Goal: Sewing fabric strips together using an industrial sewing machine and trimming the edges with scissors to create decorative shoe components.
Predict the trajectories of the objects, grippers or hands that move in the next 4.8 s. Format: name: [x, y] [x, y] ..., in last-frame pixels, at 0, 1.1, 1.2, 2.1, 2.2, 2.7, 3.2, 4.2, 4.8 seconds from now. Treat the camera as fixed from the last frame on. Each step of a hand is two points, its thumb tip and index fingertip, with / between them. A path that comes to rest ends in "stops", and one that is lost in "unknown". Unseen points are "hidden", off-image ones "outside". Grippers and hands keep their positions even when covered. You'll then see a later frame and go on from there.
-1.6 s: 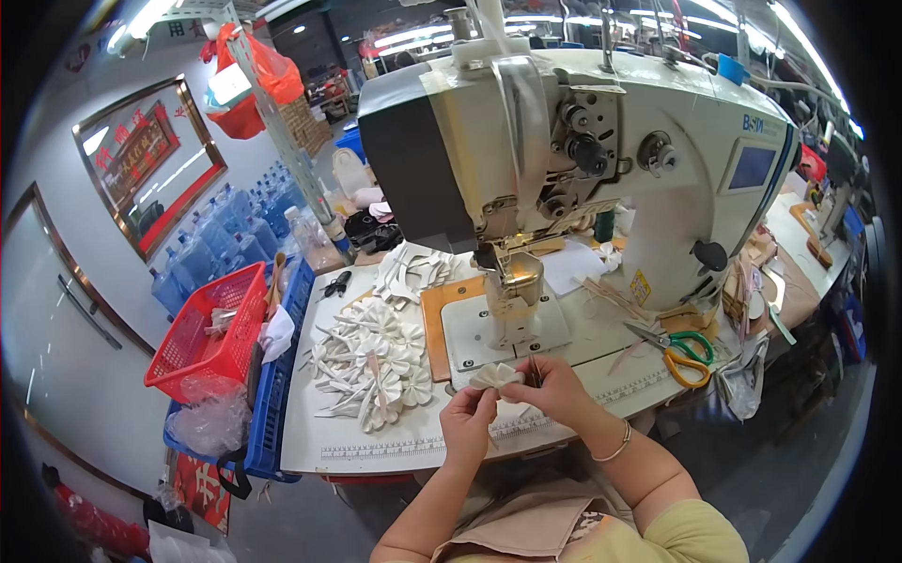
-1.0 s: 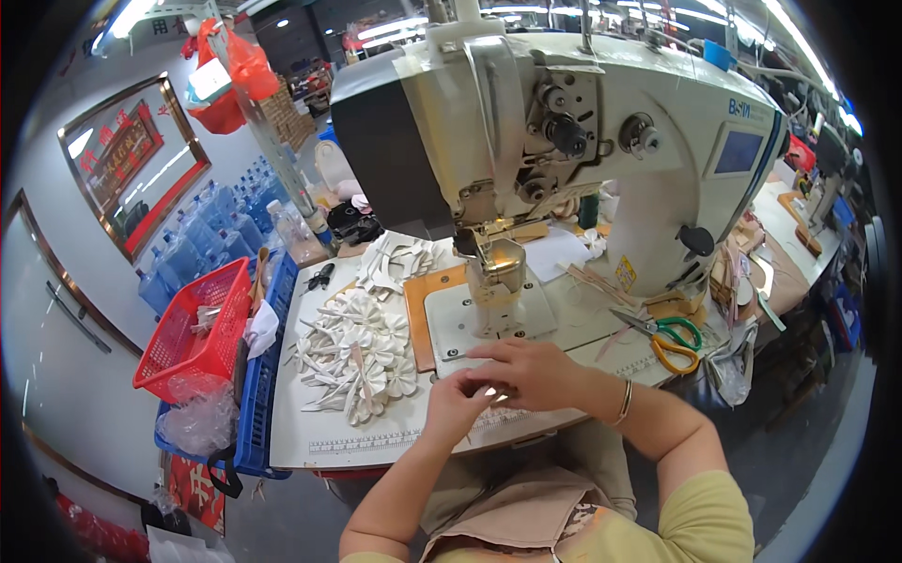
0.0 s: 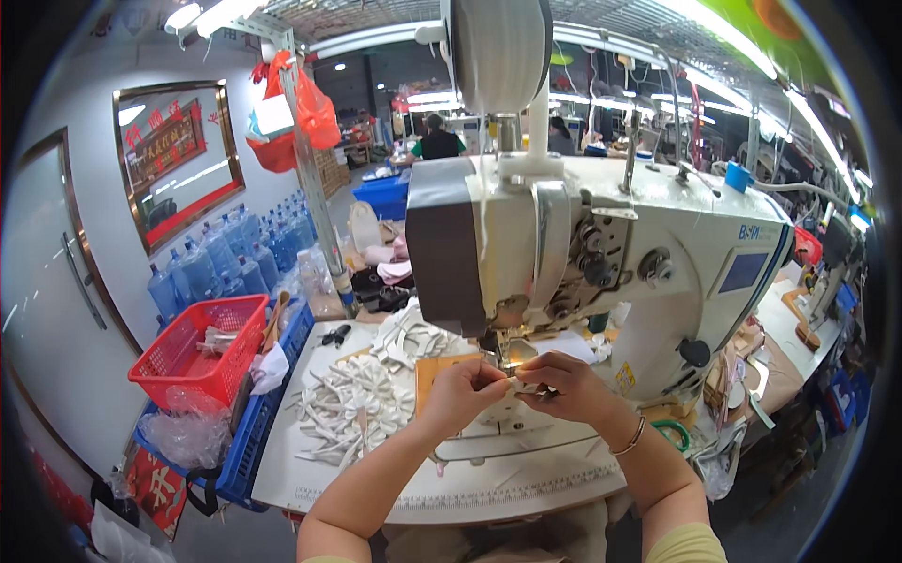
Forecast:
white fabric flower: [512, 379] [505, 356] [504, 357] [500, 357] [501, 357] [471, 354] [447, 416] hidden hidden
small dark thread snips: [543, 393] [542, 356] [543, 360] [539, 358] [541, 357] [549, 416] [464, 432] [587, 455] hidden
left hand: [506, 387]/[501, 383] [489, 356]/[493, 357] [489, 359]/[495, 357] [485, 365]/[490, 360] [488, 365]/[491, 360] [465, 365]/[467, 358] [448, 446]/[453, 437] [510, 489]/[519, 477] [511, 487]/[520, 479]
right hand: [524, 397]/[526, 378] [518, 364]/[518, 346] [517, 368]/[518, 350] [516, 362]/[518, 349] [517, 362]/[519, 347] [540, 417]/[539, 396] [468, 437]/[473, 426] [584, 450]/[583, 440] [595, 353]/[598, 347]

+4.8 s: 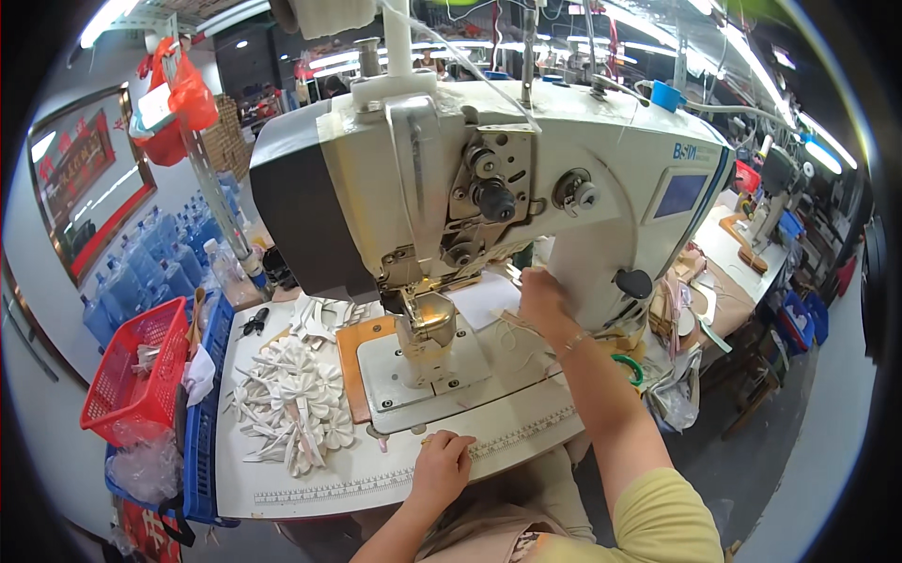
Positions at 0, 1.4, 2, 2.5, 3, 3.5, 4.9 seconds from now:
small dark thread snips: hidden [471, 409] [469, 404] [465, 323] [486, 312] [507, 300] hidden
narrow fabric strip: hidden [444, 421] [441, 418] [423, 315] [423, 311] [438, 309] [432, 475]
left hand: [463, 449]/[471, 439] [434, 427]/[430, 428] [438, 420]/[431, 413] [398, 317]/[401, 313] [397, 318]/[399, 311] [398, 321]/[396, 313] [408, 451]/[402, 440]
right hand: [526, 293]/[528, 286] [460, 429]/[457, 418] [453, 419]/[454, 417] [463, 316]/[443, 314] [460, 314]/[443, 312] [493, 296]/[481, 281] [527, 288]/[526, 291]

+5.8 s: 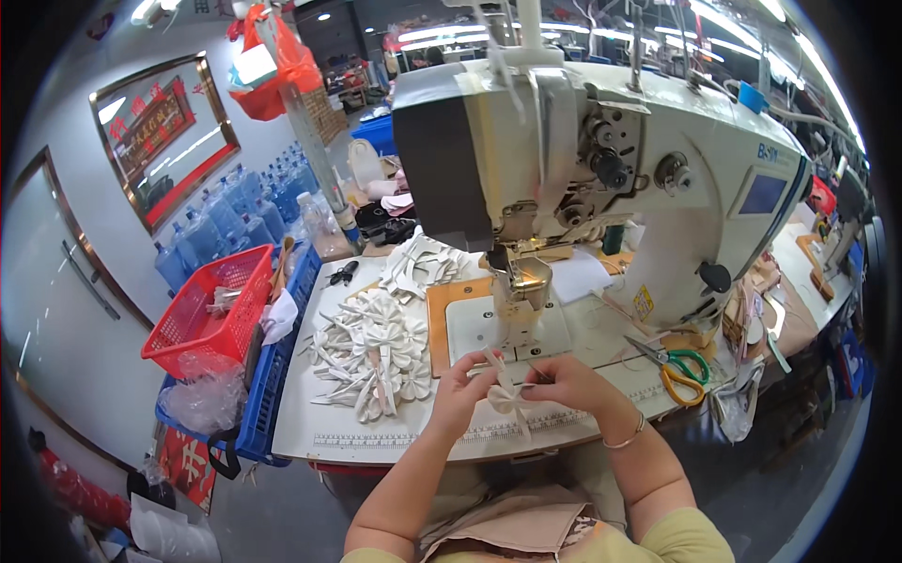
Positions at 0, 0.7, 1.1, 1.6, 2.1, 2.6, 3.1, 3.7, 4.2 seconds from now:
narrow fabric strip: [509, 390] [504, 387] [502, 412] [503, 415] hidden hidden hidden hidden hidden
white fabric flower: [507, 397] [503, 376] [507, 382] [501, 376] [502, 379] [500, 368] [499, 374] [509, 384] [497, 383]
left hand: [495, 376]/[495, 355] [501, 389]/[481, 352] [503, 394]/[501, 363] [498, 395]/[507, 373] [499, 394]/[475, 354] [495, 383]/[494, 380] [498, 388]/[498, 381] [502, 394]/[502, 391] [494, 394]/[493, 395]
right hand: [525, 392]/[529, 392] [521, 370]/[518, 375] [511, 384]/[516, 381] [511, 377]/[515, 381] [501, 383]/[509, 368] [504, 382]/[510, 375] [511, 380]/[515, 378] [512, 381]/[510, 377] [507, 410]/[503, 366]

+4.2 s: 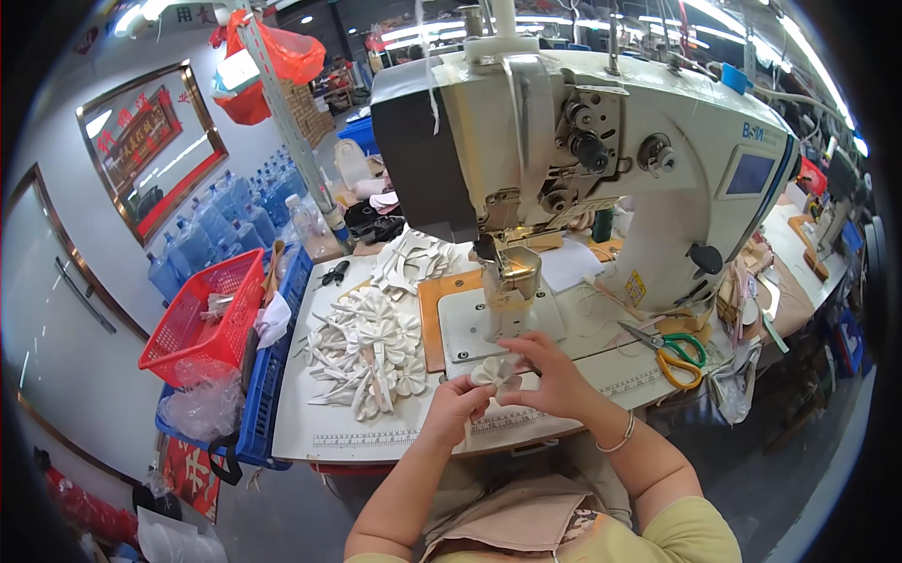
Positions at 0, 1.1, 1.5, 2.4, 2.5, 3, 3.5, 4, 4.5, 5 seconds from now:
small dark thread snips: hidden [544, 268] [547, 277] [575, 277] [582, 283] [483, 349] [499, 361] [478, 364] [480, 368] [496, 371]
narrow fabric strip: hidden hidden hidden hidden hidden [449, 362] [452, 387] [450, 414] [449, 422] [462, 424]
white fabric flower: [495, 374] [510, 266] [506, 263] [518, 264] [515, 261] [447, 323] [448, 345] [447, 354] [451, 361] [451, 361]
left hand: [491, 386]/[491, 386] [491, 272]/[492, 274] [493, 274]/[492, 274] [491, 281]/[490, 274] [485, 274]/[483, 267] [446, 347]/[452, 344] [446, 368]/[453, 364] [444, 376]/[456, 373] [452, 385]/[465, 379] [456, 386]/[466, 381]
right hand: [505, 401]/[499, 357] [517, 281]/[530, 265] [526, 278]/[527, 267] [545, 292]/[554, 265] [554, 292]/[564, 270] [484, 360]/[480, 333] [492, 368]/[502, 354] [480, 375]/[487, 364] [484, 381]/[491, 368] [493, 377]/[500, 368]

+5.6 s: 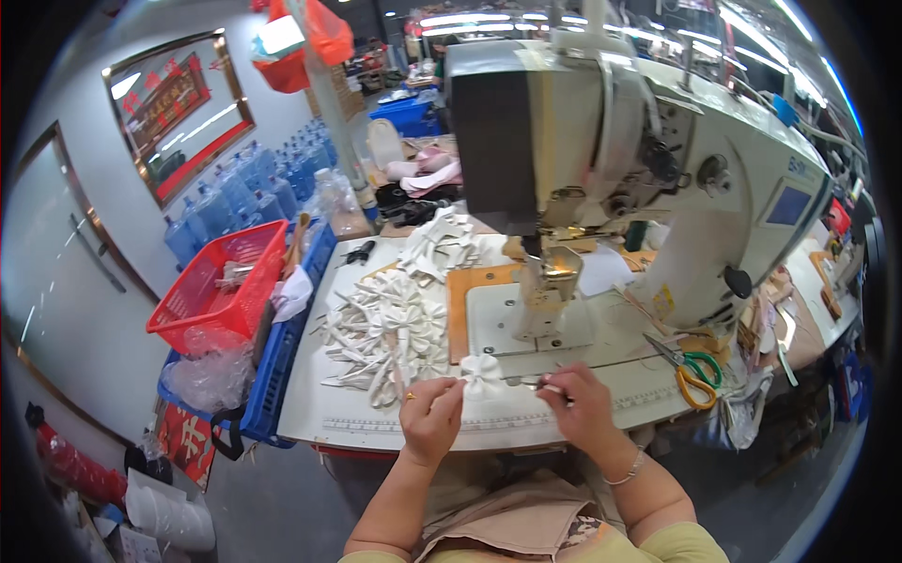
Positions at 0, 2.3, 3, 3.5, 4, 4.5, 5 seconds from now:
small dark thread snips: [550, 388] [608, 374] stops
white fabric flower: [481, 376] [392, 379] [392, 379] hidden hidden hidden hidden
bunch of white fabric flowers: hidden hidden hidden [323, 374] [406, 342] [319, 346] [330, 367]
left hand: [453, 389]/[456, 386] [393, 403]/[384, 388] [410, 418]/[405, 397] [341, 383]/[341, 380] [408, 344]/[407, 341] [339, 353]/[344, 345] [352, 374]/[355, 364]
right hand: [541, 395]/[552, 381] [623, 477]/[629, 473] [581, 497]/[589, 483] [452, 388]/[462, 389] [428, 363]/[436, 366] [408, 358]/[432, 363] [427, 343]/[441, 349]

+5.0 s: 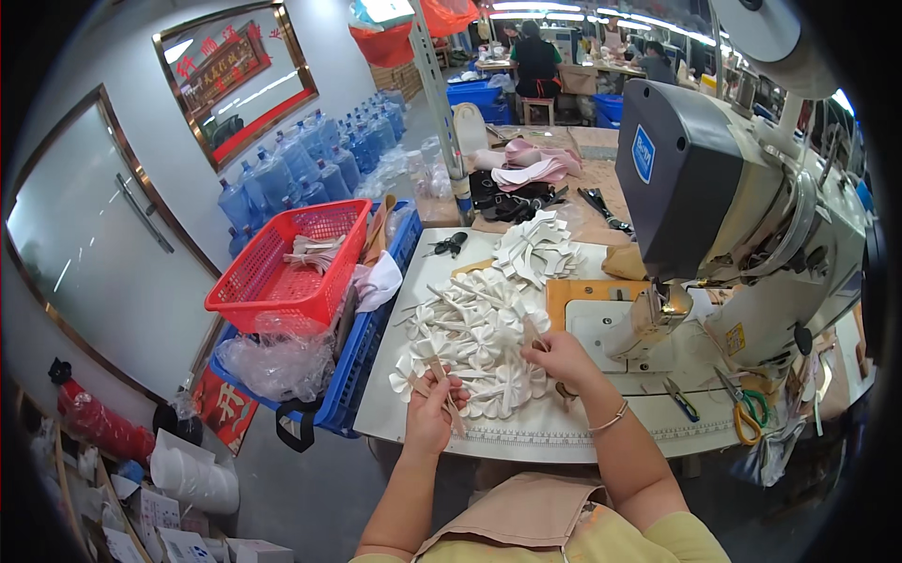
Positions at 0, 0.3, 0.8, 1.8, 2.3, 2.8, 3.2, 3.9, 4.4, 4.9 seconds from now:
bunch of white fabric flowers: [420, 369] [444, 361] [372, 403] [454, 420] [405, 426] [374, 410] [410, 400] [411, 394] [370, 408] [421, 389]
left hand: [444, 378]/[446, 367] [472, 377]/[470, 364] [388, 403]/[398, 400] [455, 436]/[489, 437] [430, 432]/[431, 420] [407, 417]/[404, 406] [432, 419]/[436, 416] [441, 410]/[449, 400] [403, 424]/[403, 410] [454, 421]/[452, 402]
right hand: [521, 351]/[530, 357] [506, 364]/[502, 367] [494, 426]/[479, 411] [483, 470]/[467, 471] [469, 470]/[442, 465] [514, 385]/[505, 365] [453, 406]/[444, 365] [503, 414]/[493, 406] [476, 377]/[463, 360] [491, 415]/[474, 408]

